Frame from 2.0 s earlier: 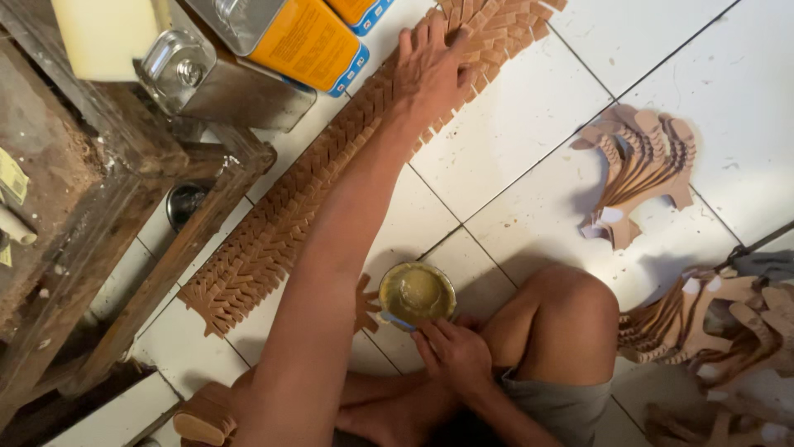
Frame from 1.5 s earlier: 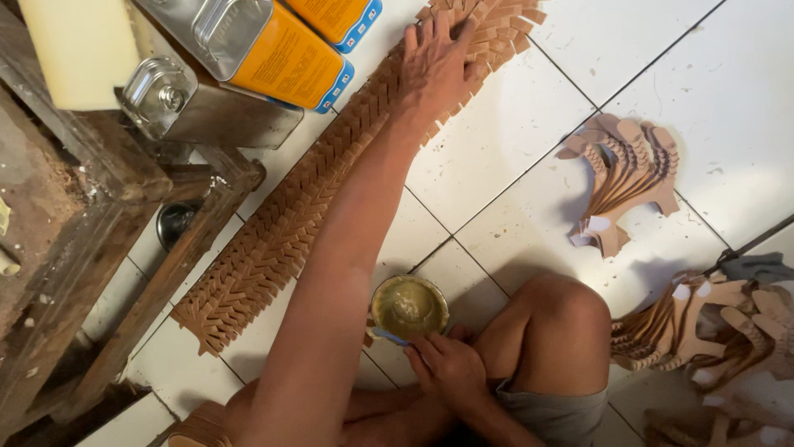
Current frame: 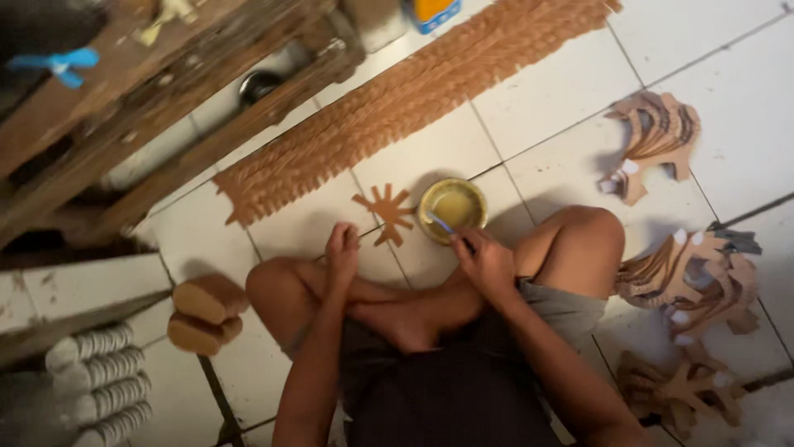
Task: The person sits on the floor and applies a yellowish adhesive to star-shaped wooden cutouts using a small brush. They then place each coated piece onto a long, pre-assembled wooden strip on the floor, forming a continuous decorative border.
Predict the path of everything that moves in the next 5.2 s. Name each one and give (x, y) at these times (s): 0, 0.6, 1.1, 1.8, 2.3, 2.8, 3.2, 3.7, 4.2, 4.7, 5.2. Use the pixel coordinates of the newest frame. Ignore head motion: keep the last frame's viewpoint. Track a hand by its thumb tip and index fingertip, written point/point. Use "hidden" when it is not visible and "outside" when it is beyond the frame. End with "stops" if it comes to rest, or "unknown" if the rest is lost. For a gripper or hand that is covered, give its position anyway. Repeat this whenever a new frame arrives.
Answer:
blue toothbrush: (445, 228) (421, 265) (424, 273) (458, 199) (452, 208) (452, 279) (409, 252) (437, 262) (482, 277) (367, 318) (375, 316)
tan star-shaped cutout: (386, 212) (386, 212) (386, 212) (386, 212) (386, 212) (386, 212) (386, 212) (386, 207) (396, 239) (406, 324) (409, 332)
left hand: (356, 229)/(356, 233) (388, 259)/(370, 243) (371, 254)/(371, 251) (354, 314)/(348, 310) (326, 370)/(317, 356) (195, 310)/(216, 297) (343, 255)/(319, 250) (361, 236)/(332, 221) (339, 277)/(343, 269) (325, 363)/(328, 326) (330, 365)/(339, 330)
right hand: (456, 238)/(459, 234) (430, 281)/(436, 271) (428, 284)/(435, 275) (459, 214)/(460, 213) (451, 225)/(456, 221) (451, 283)/(448, 276) (419, 264)/(420, 254) (495, 251)/(492, 244) (489, 296)/(485, 283) (389, 330)/(377, 315) (399, 326)/(388, 309)

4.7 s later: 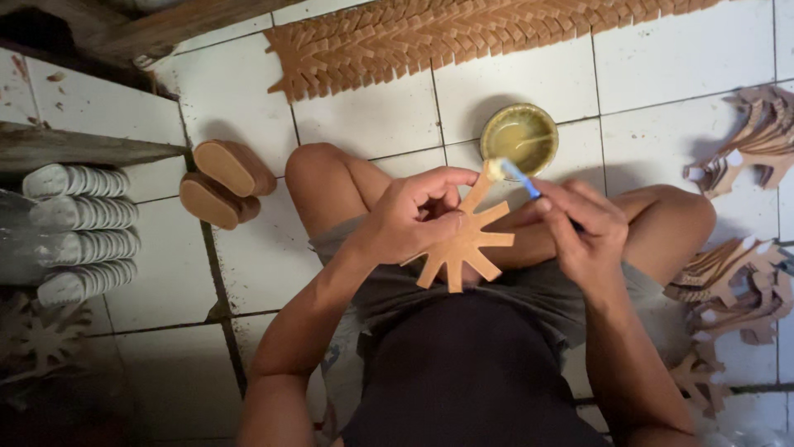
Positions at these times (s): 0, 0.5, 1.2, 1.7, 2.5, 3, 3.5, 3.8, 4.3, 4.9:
blue toothbrush: (525, 183) (528, 185) (588, 170) (619, 181) (608, 139) (554, 180) (644, 137) (580, 177) (559, 173) (524, 138)
tan star-shaped cutout: (463, 237) (466, 242) (444, 206) (488, 208) (472, 204) (474, 206) (465, 188) (464, 190) (465, 198) (443, 192)
left hand: (461, 219)/(479, 178) (465, 222)/(488, 187) (425, 196)/(432, 171) (485, 208)/(496, 176) (468, 212)/(477, 176) (478, 209)/(497, 176) (470, 197)/(474, 165) (481, 188)/(470, 162) (479, 189)/(470, 163) (450, 186)/(465, 181)
right hand: (548, 202)/(543, 180) (558, 202)/(552, 180) (614, 195)/(615, 194) (643, 205)/(644, 190) (620, 173)/(615, 155) (579, 202)/(578, 177) (653, 169)/(645, 159) (600, 198)/(598, 181) (577, 194)/(577, 172) (533, 150)/(534, 142)

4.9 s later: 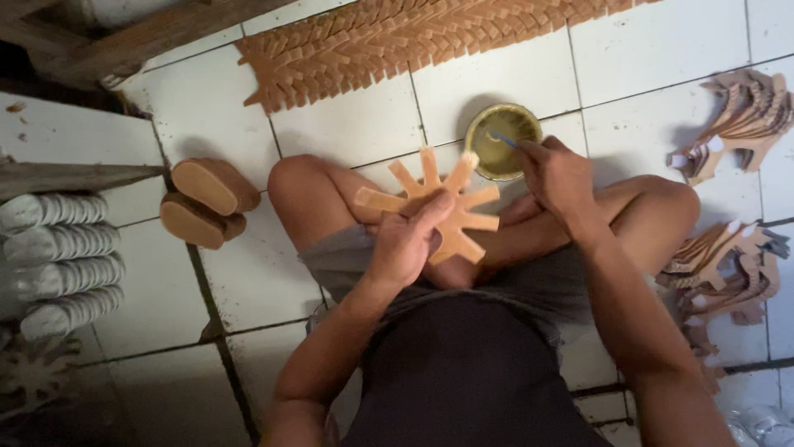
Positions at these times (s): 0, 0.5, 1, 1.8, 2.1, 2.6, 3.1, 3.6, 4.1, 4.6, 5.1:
blue toothbrush: (512, 144) (682, 141) (548, 181) (558, 199) (568, 203) (586, 192) (544, 193) (539, 184) (650, 137) (577, 126) (556, 114)
tan star-shaped cutout: (437, 205) (422, 178) (443, 183) (444, 175) (441, 174) (448, 177) (431, 161) (425, 153) (316, 87) (241, 90) (278, 96)
left hand: (444, 203)/(458, 196) (442, 175)/(445, 159) (484, 189)/(486, 161) (491, 193)/(490, 160) (487, 194)/(486, 162) (500, 202)/(495, 167) (484, 178)/(487, 156) (478, 169)/(478, 144) (311, 127)/(308, 115) (213, 106)/(216, 100) (219, 103)/(218, 99)
right hand: (522, 156)/(523, 147) (683, 179)/(681, 169) (571, 202)/(572, 180) (578, 223)/(571, 204) (591, 220)/(587, 200) (560, 207)/(566, 199) (560, 219)/(559, 196) (567, 212)/(562, 200) (652, 164)/(632, 172) (582, 146)/(571, 153) (560, 134)/(558, 130)

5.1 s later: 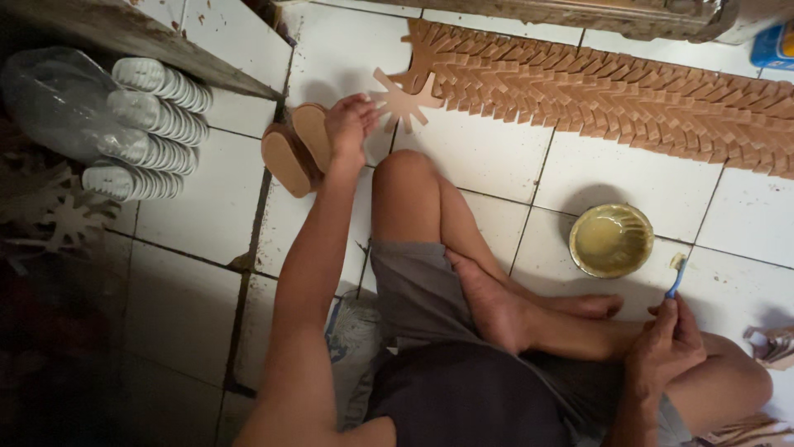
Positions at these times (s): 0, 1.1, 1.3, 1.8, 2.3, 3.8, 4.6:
blue toothbrush: (676, 281) (657, 262) (664, 270) (633, 239) (661, 282) (621, 234) (614, 220)
tan star-shaped cutout: (403, 101) (399, 108) (396, 103) (514, 164) (524, 159) stops
tan star-shaped cutout: (422, 56) (422, 56) (422, 56) (422, 56) (422, 56) (420, 53) (407, 37)
left hand: (368, 102)/(369, 97) (381, 106)/(380, 106) (378, 99)/(384, 93) (500, 191)/(520, 165) (486, 182)/(486, 142) (414, 33)/(405, 33) (397, 6)/outside
right hand: (672, 303)/(668, 294) (656, 285)/(658, 280) (663, 291)/(655, 288) (633, 264)/(623, 255) (653, 303)/(638, 298) (620, 254)/(614, 253) (614, 240)/(611, 240)

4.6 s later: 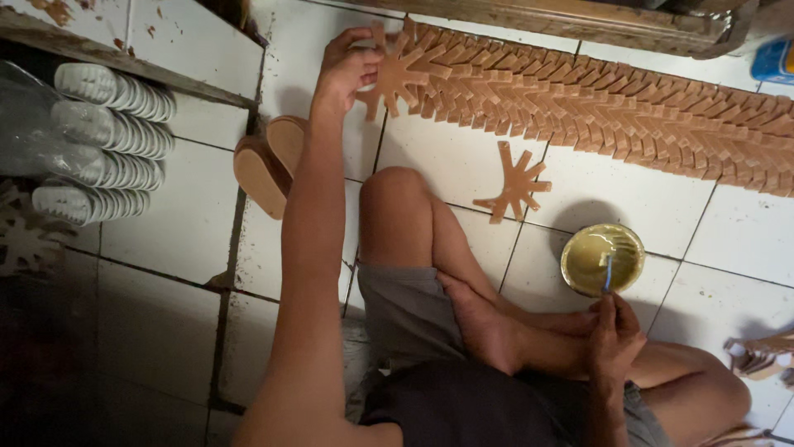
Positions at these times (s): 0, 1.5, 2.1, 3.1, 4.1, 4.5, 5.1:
blue toothbrush: (608, 276) (596, 265) (594, 259) (600, 280) (616, 317) (605, 290) (602, 287)
tan star-shaped cutout: (393, 72) (401, 69) (413, 57) (411, 73) stops
left hand: (383, 50)/(376, 31) (390, 44)/(389, 25) (406, 19)/(401, 6) (507, 165)/(497, 170) (501, 159)/(491, 147) (389, 109)/(400, 85) (388, 108)/(393, 99)
right hand: (608, 298)/(604, 294) (600, 285)/(598, 281) (597, 281)/(597, 275) (603, 300)/(601, 293) (618, 342)/(618, 331) (610, 314)/(610, 304) (606, 310)/(607, 302)

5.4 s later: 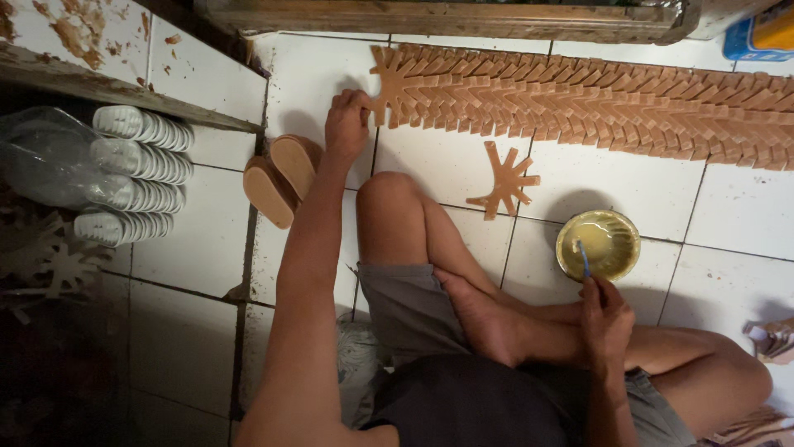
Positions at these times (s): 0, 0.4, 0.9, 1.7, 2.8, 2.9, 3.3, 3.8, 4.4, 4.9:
blue toothbrush: (584, 261) (588, 263) (643, 307) (645, 309) (605, 254) (604, 253) (604, 252) (608, 259) (689, 310) (674, 289)
tan star-shaped cutout: (505, 180) (505, 180) (508, 181) (484, 157) (386, 81) (387, 82) (384, 81) (393, 90) stops
left hand: (361, 110)/(367, 103) (385, 122)/(384, 101) (531, 204)/(507, 168) (500, 183)/(498, 174) (372, 59)/(364, 52) (375, 59)/(367, 50) (372, 65)/(366, 59) (382, 97)/(385, 92) (478, 260)/(474, 256) (364, 306)/(370, 302)
right hand: (590, 281)/(592, 276) (595, 288)/(598, 280) (638, 332)/(668, 316) (643, 338)/(665, 319) (604, 276)/(625, 259) (603, 275)/(626, 259) (603, 276)/(625, 259) (605, 281)/(612, 269) (659, 309)/(657, 299) (649, 297)/(665, 277)

